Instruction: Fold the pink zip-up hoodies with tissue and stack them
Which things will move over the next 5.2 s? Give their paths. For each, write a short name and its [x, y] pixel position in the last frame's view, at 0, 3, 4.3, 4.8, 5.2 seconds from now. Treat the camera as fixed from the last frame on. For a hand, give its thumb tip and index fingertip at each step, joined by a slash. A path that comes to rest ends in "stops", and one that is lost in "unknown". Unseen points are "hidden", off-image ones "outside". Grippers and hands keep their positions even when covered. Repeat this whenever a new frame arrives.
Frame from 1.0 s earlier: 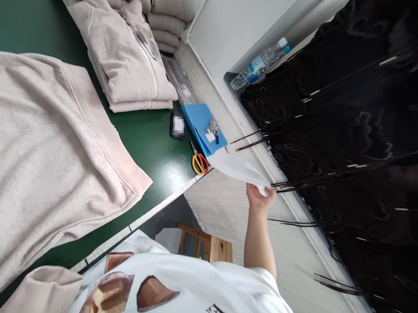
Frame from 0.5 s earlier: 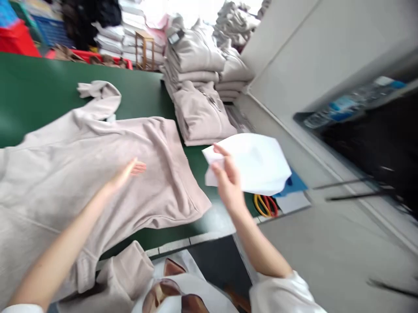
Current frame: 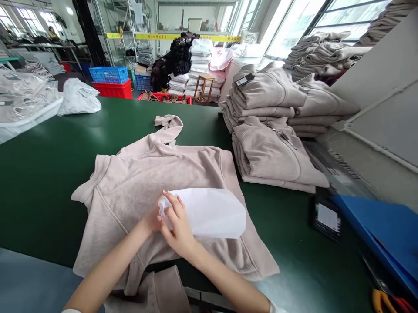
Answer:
pink zip-up hoodie: [160, 196] [160, 196] [159, 204] [161, 207] [159, 211]
white tissue paper sheet: [206, 212] [182, 185] [175, 183] stops
small white desiccant packet: hidden [276, 201] [175, 185] stops
left hand: [167, 190]/[181, 196] [184, 193]/[175, 177] [173, 191]/[165, 174] stops
right hand: [161, 218]/[158, 217] [260, 199]/[258, 199] [230, 194]/[237, 196] [242, 193]/[246, 199] [212, 184]/[212, 180]

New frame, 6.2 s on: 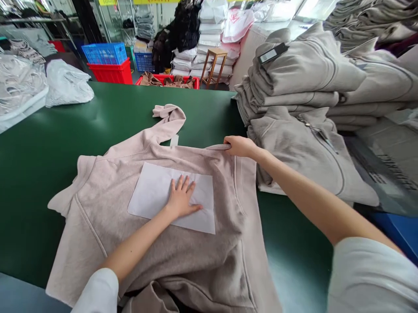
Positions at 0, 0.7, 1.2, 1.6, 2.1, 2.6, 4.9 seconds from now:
pink zip-up hoodie: [163, 230] [162, 213] [163, 208] [170, 218] [176, 228] [175, 232] [181, 238]
left hand: [204, 207]/[195, 183] [136, 129]/[134, 134] [160, 123]/[155, 127] [124, 84]/[128, 95] [103, 168]/[100, 170] [122, 139]/[126, 143] outside
right hand: [228, 152]/[225, 149] [206, 207]/[206, 205] [213, 208]/[206, 206] [236, 191]/[230, 190] [220, 201]/[220, 203] [213, 197]/[214, 201] [215, 199]/[214, 200]

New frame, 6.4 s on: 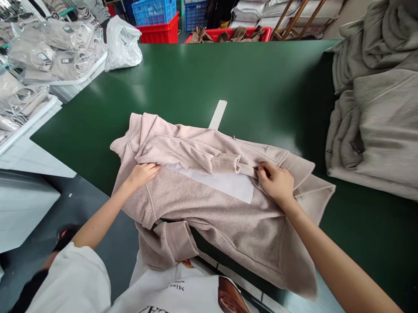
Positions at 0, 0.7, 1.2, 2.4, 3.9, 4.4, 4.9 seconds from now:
pink zip-up hoodie: [209, 193] [211, 194] [213, 193] [179, 173] [180, 182] [171, 171] [176, 171]
left hand: [156, 170]/[159, 169] [135, 183]/[139, 184] [113, 249]/[110, 244] [144, 119]/[126, 121] unknown
right hand: [258, 169]/[256, 171] [259, 169]/[257, 171] [258, 169]/[256, 170] [304, 178]/[302, 195] [287, 134]/[280, 142] [274, 139]/[282, 140] [289, 124]/[288, 125]

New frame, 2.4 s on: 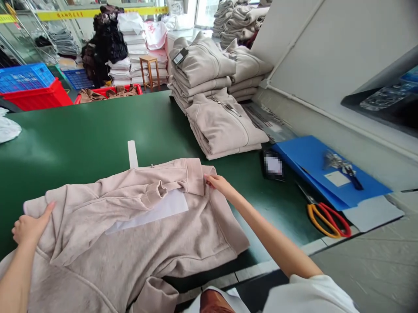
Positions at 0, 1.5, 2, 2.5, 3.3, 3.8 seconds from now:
pink zip-up hoodie: [127, 235] [136, 239] [119, 238] [123, 235] [135, 237] [139, 233]
right hand: [202, 177]/[209, 187] [180, 154]/[181, 159] [175, 161]/[180, 159] [177, 149]/[178, 149] [124, 236]/[113, 226] [106, 198]/[104, 200]

